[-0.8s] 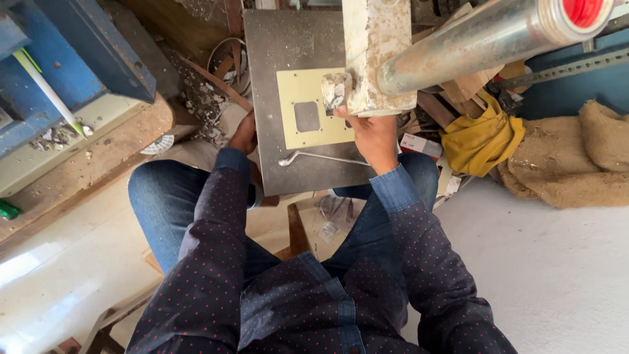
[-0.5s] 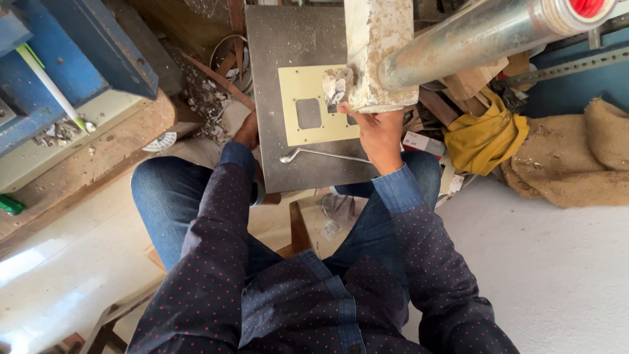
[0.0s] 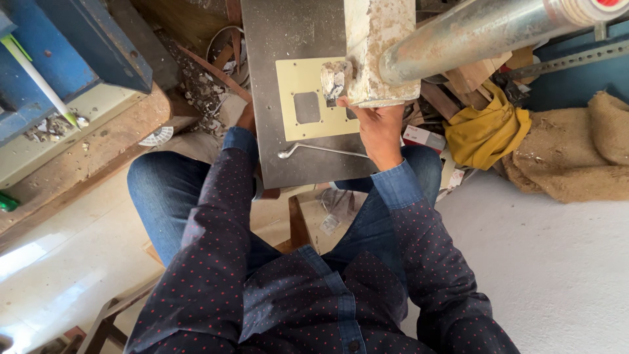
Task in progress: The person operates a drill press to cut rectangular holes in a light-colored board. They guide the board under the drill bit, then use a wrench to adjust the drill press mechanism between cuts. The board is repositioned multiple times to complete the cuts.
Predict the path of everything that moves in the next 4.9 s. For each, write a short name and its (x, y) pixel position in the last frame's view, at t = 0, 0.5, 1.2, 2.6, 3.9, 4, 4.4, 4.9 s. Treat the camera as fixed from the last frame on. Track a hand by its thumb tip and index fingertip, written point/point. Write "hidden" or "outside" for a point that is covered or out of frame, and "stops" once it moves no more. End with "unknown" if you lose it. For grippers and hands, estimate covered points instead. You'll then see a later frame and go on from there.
silver offset ring wrench: (329, 149) (329, 149) (329, 149) (312, 204) (318, 120) (319, 129) (324, 132) (329, 142)
left hand: (273, 86)/(280, 90) (313, 93)/(305, 79) (321, 66)/(316, 80) (318, 200)/(318, 197) (311, 77)/(308, 70) (313, 77)/(303, 55) (344, 150)/(346, 137) (364, 170)/(357, 165)
right hand: (347, 98)/(351, 83) (388, 78)/(366, 64) (373, 63)/(354, 49) (370, 56)/(346, 52) (365, 56)/(341, 54) (365, 56)/(340, 54) (369, 53)/(340, 49) (369, 52)/(346, 49)

